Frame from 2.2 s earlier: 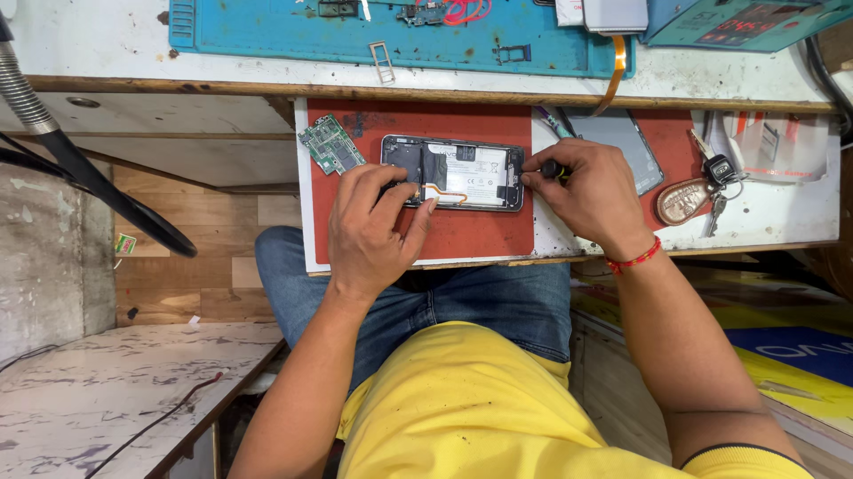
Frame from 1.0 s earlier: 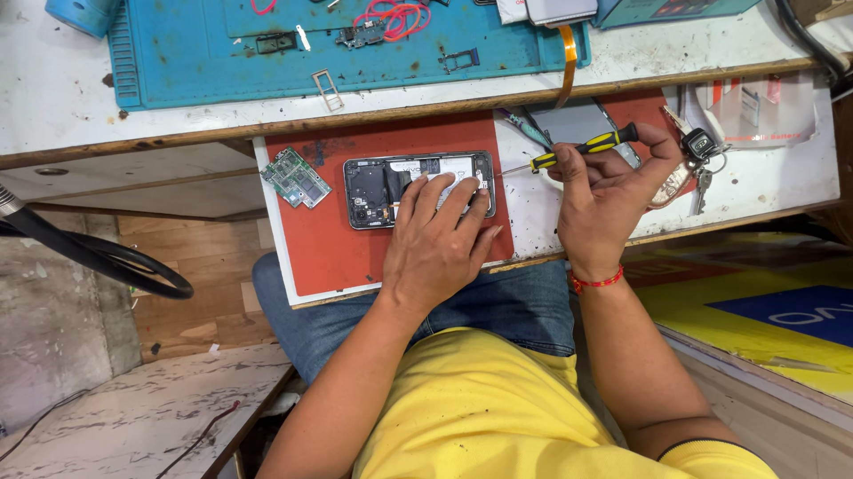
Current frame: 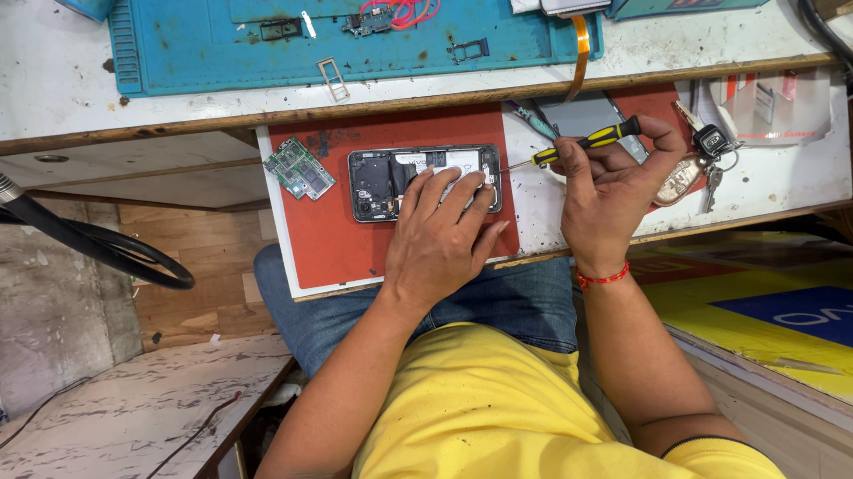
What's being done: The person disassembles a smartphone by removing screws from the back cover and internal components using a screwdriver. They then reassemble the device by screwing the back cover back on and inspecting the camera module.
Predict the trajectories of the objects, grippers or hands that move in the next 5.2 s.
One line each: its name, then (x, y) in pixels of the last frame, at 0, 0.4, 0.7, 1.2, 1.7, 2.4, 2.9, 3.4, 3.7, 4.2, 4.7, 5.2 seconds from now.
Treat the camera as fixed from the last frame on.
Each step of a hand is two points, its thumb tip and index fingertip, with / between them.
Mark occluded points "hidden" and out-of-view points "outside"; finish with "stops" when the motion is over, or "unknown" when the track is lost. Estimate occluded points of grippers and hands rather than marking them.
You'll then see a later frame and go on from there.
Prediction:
yellow and black screwdriver: (578, 144) (578, 145) (577, 145) (577, 147) (578, 147) (574, 149) (533, 169) (527, 142) (535, 124) (536, 126) (584, 32) (585, 13)
right hand: (569, 144)/(631, 127) (568, 144)/(628, 130) (567, 144)/(629, 130) (565, 147)/(627, 134) (568, 147)/(630, 135) (563, 152)/(624, 138) (503, 176)/(524, 146) (516, 148)/(513, 110) (516, 145)/(531, 119) (520, 147)/(526, 108) (555, 23)/outside (457, 32)/(464, 27)

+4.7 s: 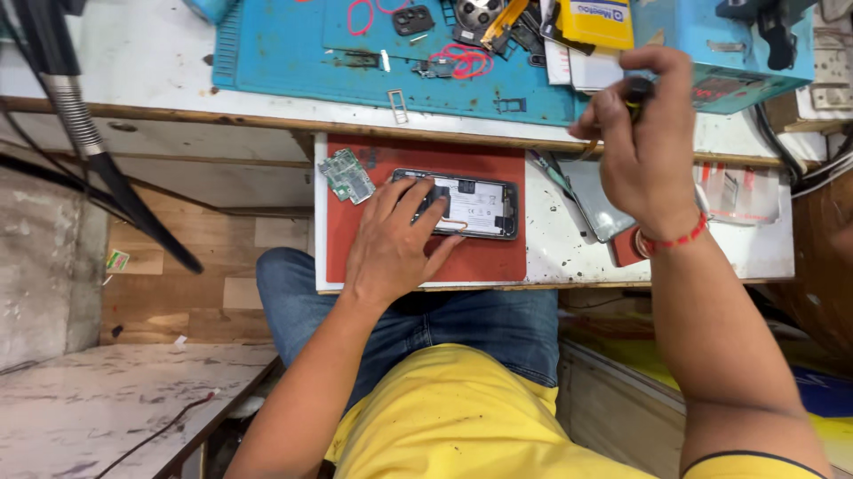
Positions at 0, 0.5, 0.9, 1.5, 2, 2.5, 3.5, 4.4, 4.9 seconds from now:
yellow and black screwdriver: (617, 112) (612, 97) (609, 88) (626, 93) (600, 73) hidden hidden (545, 238) (559, 235)
right hand: (595, 101)/(610, 77) (503, 92)/(508, 90) (511, 96)/(526, 98) (507, 91)/(512, 87) (510, 104)/(505, 105) (507, 98)/(509, 94) (497, 100)/(505, 97) (520, 232)/(523, 226) (516, 234)/(514, 228)

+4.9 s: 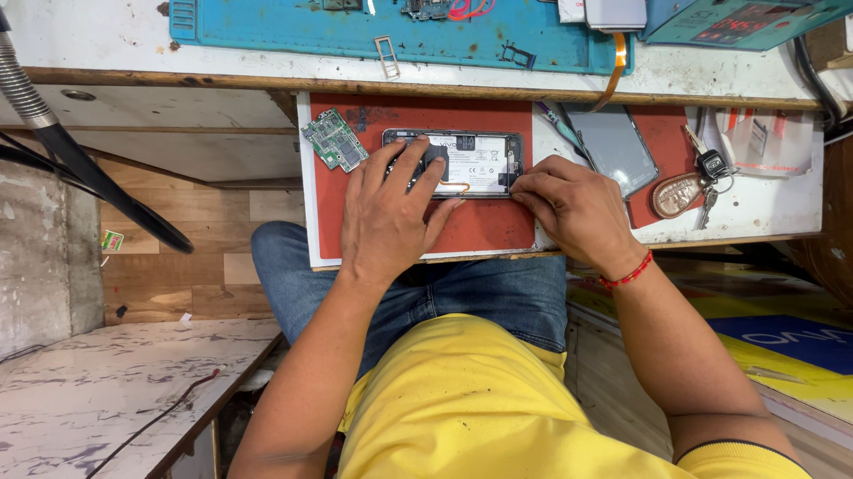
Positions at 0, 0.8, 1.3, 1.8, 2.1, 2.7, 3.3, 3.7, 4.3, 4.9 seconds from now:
yellow and black screwdriver: (565, 195) (589, 189) (568, 206) (576, 214) (575, 215) (574, 214) (579, 211) (572, 211) (562, 203) (556, 183)
right hand: (518, 195)/(516, 189) (565, 186)/(565, 163) (548, 215)/(597, 199) (554, 211)/(611, 220) (555, 211)/(610, 224) (555, 212)/(608, 223) (560, 207)/(616, 219) (552, 209)/(606, 218) (537, 203)/(579, 196) (551, 199)/(539, 152)

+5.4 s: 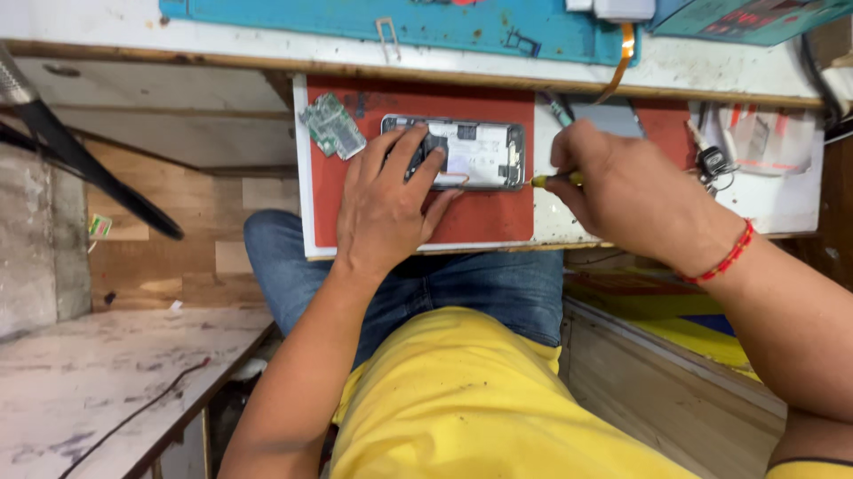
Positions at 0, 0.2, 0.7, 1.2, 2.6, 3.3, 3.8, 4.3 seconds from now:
yellow and black screwdriver: (560, 178) (556, 182) (558, 173) (648, 54) (563, 165) (560, 169) (558, 172) (599, 180)
right hand: (549, 184)/(565, 151) (542, 184)/(560, 152) (544, 187)/(553, 146) (645, 25)/(630, 23) (534, 170)/(538, 162) (523, 170)/(529, 166) (522, 175)/(523, 161) (615, 164)/(655, 157)

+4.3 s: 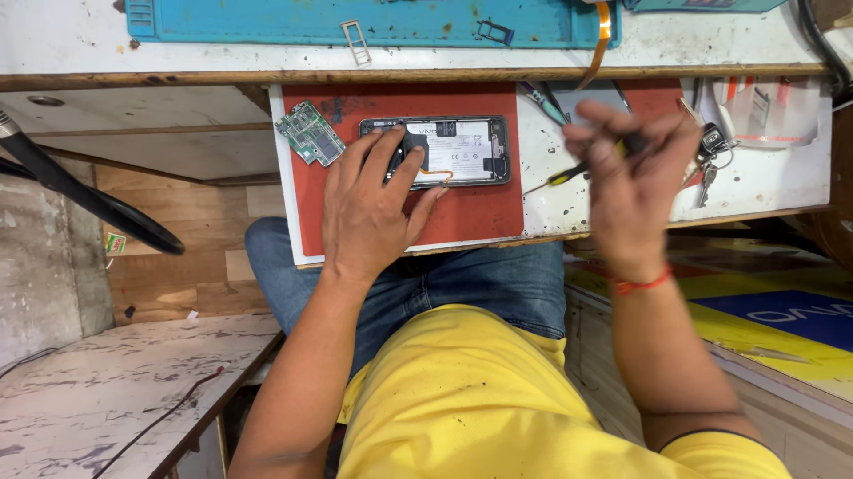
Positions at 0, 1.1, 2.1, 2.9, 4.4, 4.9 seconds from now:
yellow and black screwdriver: (586, 165) (591, 139) (591, 139) (589, 134) (523, 154) (516, 156)
right hand: (602, 147)/(644, 137) (571, 141)/(636, 130) (572, 141)/(636, 133) (567, 137)/(632, 127) (512, 161)/(522, 154) (515, 165)/(514, 146)

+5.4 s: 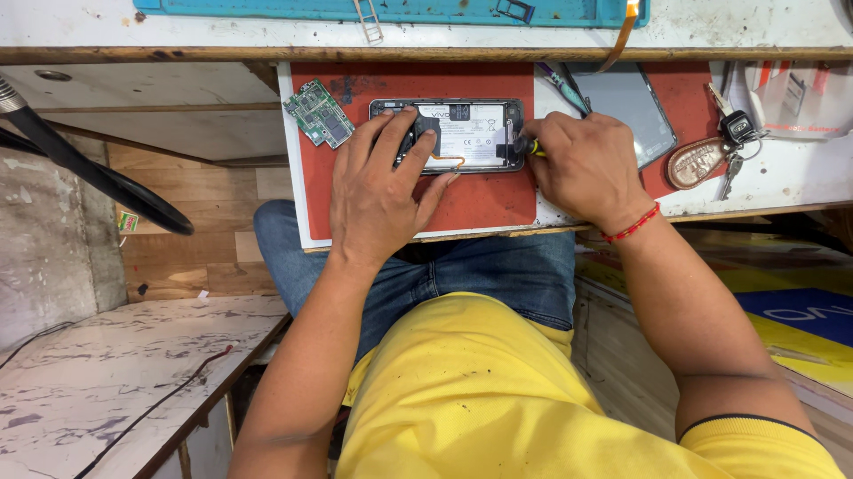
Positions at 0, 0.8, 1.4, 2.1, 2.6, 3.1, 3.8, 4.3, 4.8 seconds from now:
yellow and black screwdriver: (532, 146) (546, 154) (615, 135) (618, 102) (613, 106) (607, 106) (606, 106) (602, 111) (579, 136)
right hand: (533, 154)/(530, 135) (531, 155)/(525, 142) (586, 125)/(585, 126) (589, 121)/(688, 82) (579, 113)/(670, 84) (574, 111)/(658, 87) (573, 111)/(658, 88) (569, 116)/(653, 93) (543, 141)/(603, 127)

